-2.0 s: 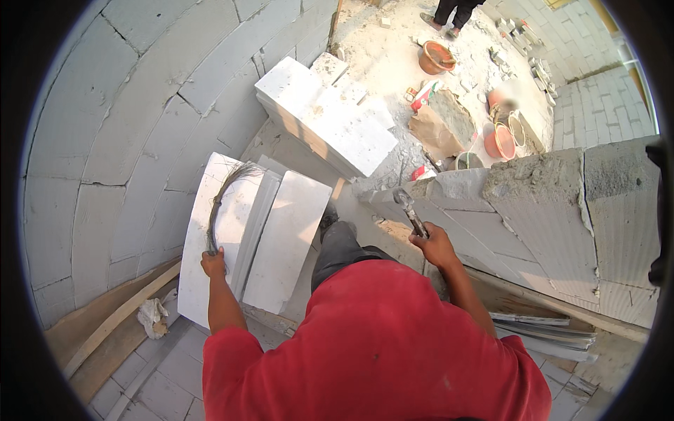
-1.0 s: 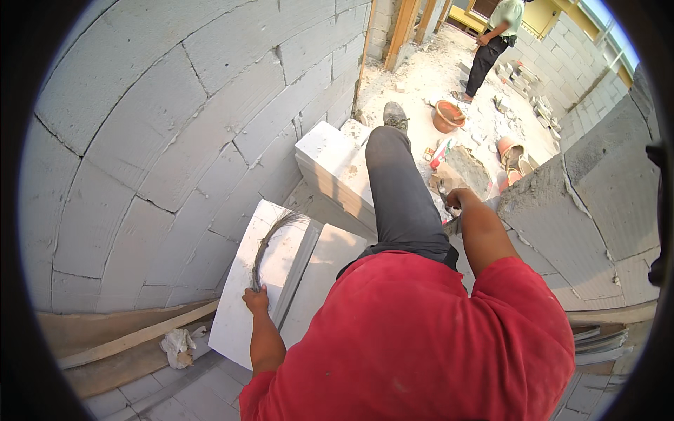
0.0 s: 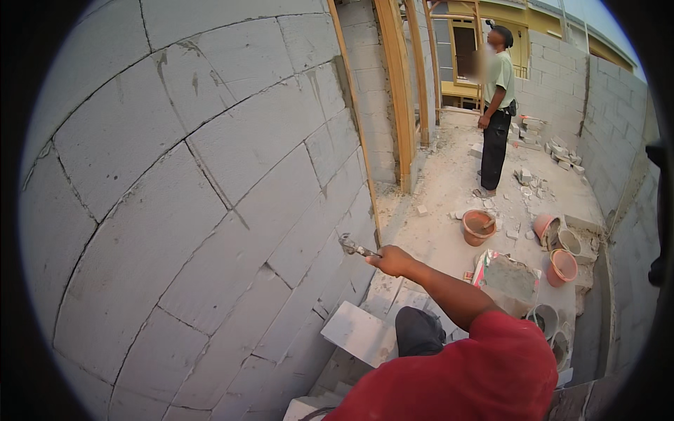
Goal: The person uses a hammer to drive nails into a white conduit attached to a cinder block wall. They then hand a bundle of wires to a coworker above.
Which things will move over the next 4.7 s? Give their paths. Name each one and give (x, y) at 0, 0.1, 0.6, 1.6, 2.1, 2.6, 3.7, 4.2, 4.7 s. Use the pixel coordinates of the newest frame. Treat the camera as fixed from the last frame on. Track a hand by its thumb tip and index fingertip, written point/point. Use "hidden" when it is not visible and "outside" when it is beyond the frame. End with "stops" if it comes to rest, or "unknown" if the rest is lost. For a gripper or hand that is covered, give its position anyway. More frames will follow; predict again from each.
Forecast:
bundle of dark tie wire: (316, 414) (299, 404) (225, 327) (221, 331) (248, 287) (271, 274) (383, 239) (395, 211) hidden
claw hammer: (363, 252) (318, 224) (300, 213) (381, 247) (516, 278) (516, 277) hidden hidden (324, 179)
left hand: outside outside/(240, 417) (170, 352)/(143, 328) (160, 326)/(139, 278) (194, 306)/(162, 260) (241, 302)/(218, 287) (392, 238)/(390, 246) (399, 201)/(406, 211) (363, 196)/(373, 199)
right hand: (368, 262)/(384, 267) (329, 233)/(332, 229) (315, 218)/(312, 215) (389, 249)/(388, 253) (520, 283)/(522, 286) (514, 288)/(517, 290) (445, 191)/(447, 192) (387, 168)/(389, 168) (328, 178)/(329, 177)

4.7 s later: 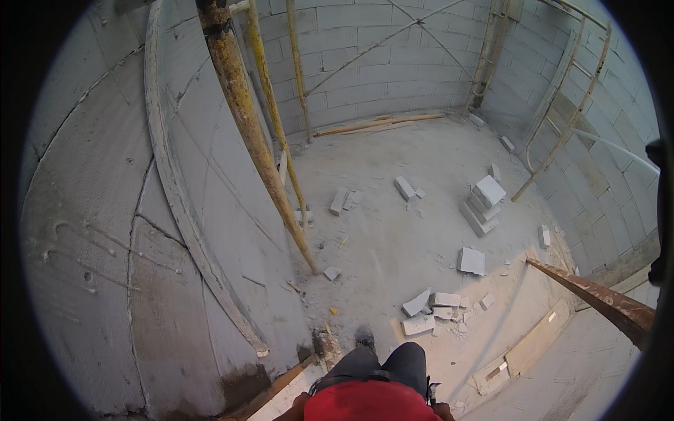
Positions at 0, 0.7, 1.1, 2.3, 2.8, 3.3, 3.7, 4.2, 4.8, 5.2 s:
bundle of dark tie wire: hidden hidden hidden hidden hidden hidden hidden hidden (406, 3) outside
claw hammer: (433, 395) (455, 252) (454, 190) (425, 94) (445, 23) outside outside outside outside outside
left hand: (323, 403)/(313, 406) (339, 239)/(337, 250) (338, 177)/(338, 185) (334, 152)/(335, 156) (363, 111)/(364, 114) (386, 96)/(387, 99) (386, 97)/(388, 100) (379, 104)/(382, 105) (409, 2)/(407, 3) outside
right hand: (427, 401)/(428, 403) (451, 259)/(453, 263) (448, 198)/(451, 201) (423, 97)/(425, 99) (443, 22)/(446, 24) outside outside outside outside outside

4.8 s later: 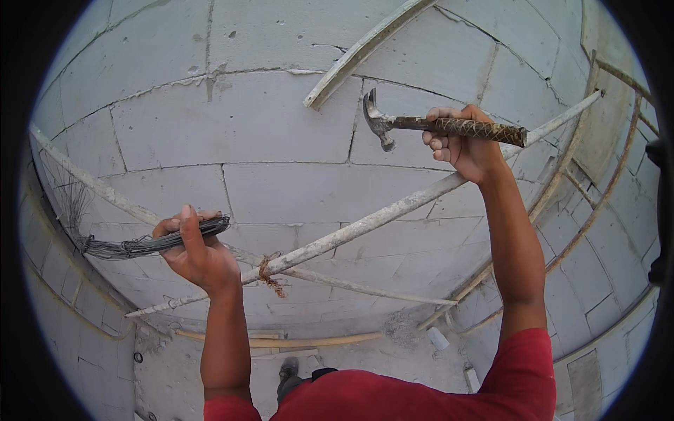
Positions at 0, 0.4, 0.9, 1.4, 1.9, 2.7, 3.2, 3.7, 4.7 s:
bundle of dark tie wire: (147, 245) (196, 133) (224, 147) (225, 129) (230, 123) (225, 95) (224, 94) (243, 94) (253, 152)
claw hammer: (432, 125) (401, 140) (421, 134) (386, 41) (397, 58) (405, 51) (388, 34) (386, 37) (412, 105)
long white metal channel strip: (374, 40) (374, 40) (379, 26) (372, 33) (398, 6) outside outside outside outside
left hand: (188, 214)/(178, 223) (290, 124)/(288, 117) (323, 107)/(310, 100) (323, 102)/(315, 108) (324, 100)/(313, 108) (323, 98)/(315, 113) (325, 93)/(322, 113) (332, 95)/(327, 113) (334, 106)/(326, 110)
right hand: (453, 115)/(426, 110) (386, 111)/(393, 121) (423, 91)/(430, 114) outside/(388, 16) (394, 31)/(392, 44) (408, 21)/(410, 36) (387, 0)/(385, 12) outside/(394, 6) (434, 67)/(438, 88)

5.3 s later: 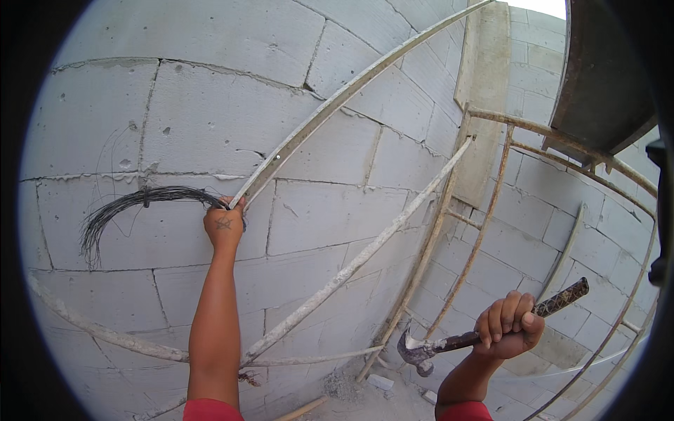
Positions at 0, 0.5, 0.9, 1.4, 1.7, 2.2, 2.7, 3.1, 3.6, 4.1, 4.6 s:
bundle of dark tie wire: (153, 195) (164, 234) (142, 195) (161, 195) (161, 215) (145, 218) (146, 226) (151, 234) (157, 237) (160, 243) (157, 238)
claw hammer: (479, 336) (511, 344) (495, 341) (463, 338) (444, 233) (267, 178) (287, 222) (277, 238) (284, 247) (292, 242) (288, 262)
long white metal channel strip: (339, 99) (348, 86) (329, 105) (269, 149) (265, 149) (321, 114) (316, 121) (321, 118) (319, 133) (323, 133) (332, 126)
left hand: (241, 200)/(237, 207) (231, 207)/(229, 207) (237, 200)/(237, 208) (231, 196)/(231, 204) (228, 203)/(224, 205) (238, 206)/(231, 215) (241, 206)/(234, 207) (234, 214)/(234, 209) (239, 217)/(238, 214) stops
right hand: (529, 314)/(517, 325) (538, 331)/(531, 340) (529, 325)/(522, 335) (489, 326)/(485, 333) (505, 216)/(494, 227) (249, 158)/(257, 172) (281, 220)/(286, 223) (298, 258)/(312, 260) (320, 279)/(331, 278) (331, 275)/(338, 274) (315, 274)/(323, 275)

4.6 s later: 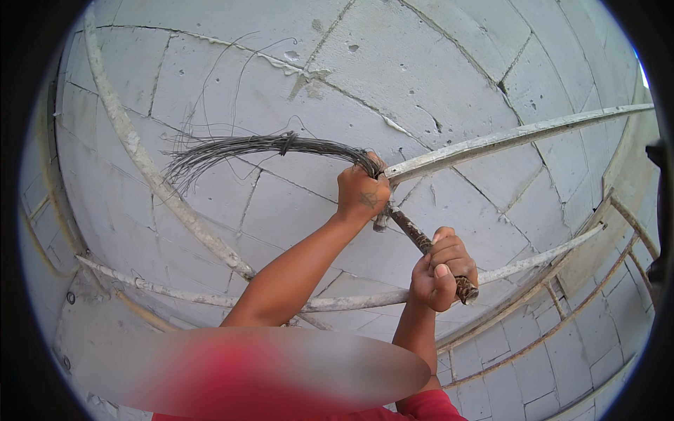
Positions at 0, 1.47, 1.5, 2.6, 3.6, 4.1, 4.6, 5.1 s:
bundle of dark tie wire: (286, 144) (153, 243) (146, 245) hidden (95, 393) (163, 254) hidden hidden
claw hammer: (421, 242) (506, 204) (517, 197) (610, 250) (273, 384) (259, 380) (243, 420) outside
long white metal channel strip: (516, 137) (569, 129) (564, 127) (603, 297) (484, 186) (397, 145) (81, 379) hidden
left hand: (381, 176)/(381, 169) (298, 226)/(261, 224) (285, 227)/(249, 225) outside (145, 411)/(140, 398) (301, 350)/(293, 312) unknown
right hand: (442, 271)/(446, 276) (563, 173)/(537, 181) (577, 163)/(552, 170) (624, 257)/(618, 243) (251, 361)/(257, 350) (248, 380)/(253, 375) (213, 404)/(199, 380) outside

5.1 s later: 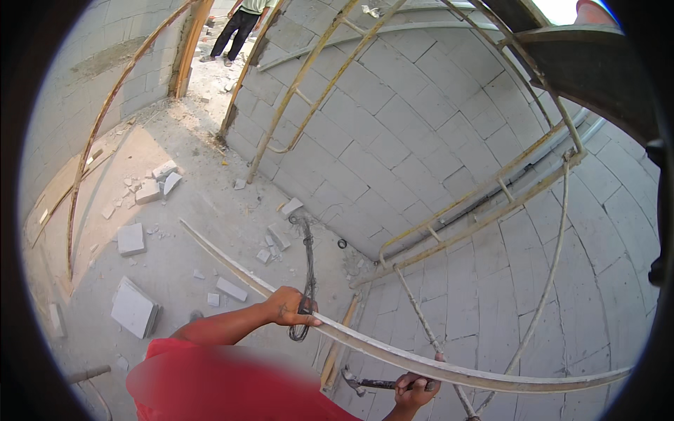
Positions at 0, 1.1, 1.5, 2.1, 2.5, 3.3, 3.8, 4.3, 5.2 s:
bundle of dark tie wire: (310, 268) (241, 109) (212, 89) (228, 46) (233, 39) (257, 26) (274, 35) (291, 39) (302, 43)
claw hammer: (386, 385) (282, 171) (271, 123) (243, 55) (247, 38) hidden hidden hidden (285, 25)
long white metal channel strip: (390, 356) (286, 146) (261, 108) (247, 65) (246, 49) (245, 35) (249, 49) (264, 50) (279, 42)
left hand: (319, 325)/(310, 317) (262, 134)/(266, 127) (239, 104)/(242, 99) (234, 63)/(237, 62) (238, 52)/(242, 51) (251, 37)/(255, 38) (265, 42)/(268, 42) (277, 44)/(279, 44) (286, 44)/(288, 44)
right hand: (424, 378)/(439, 354) (299, 161)/(309, 154) (276, 119)/(281, 109) (246, 57)/(251, 52) (246, 41)/(251, 35) (247, 26)/(254, 26) (258, 35)/(264, 38) (271, 36)/(278, 39) (284, 24)/(290, 27)

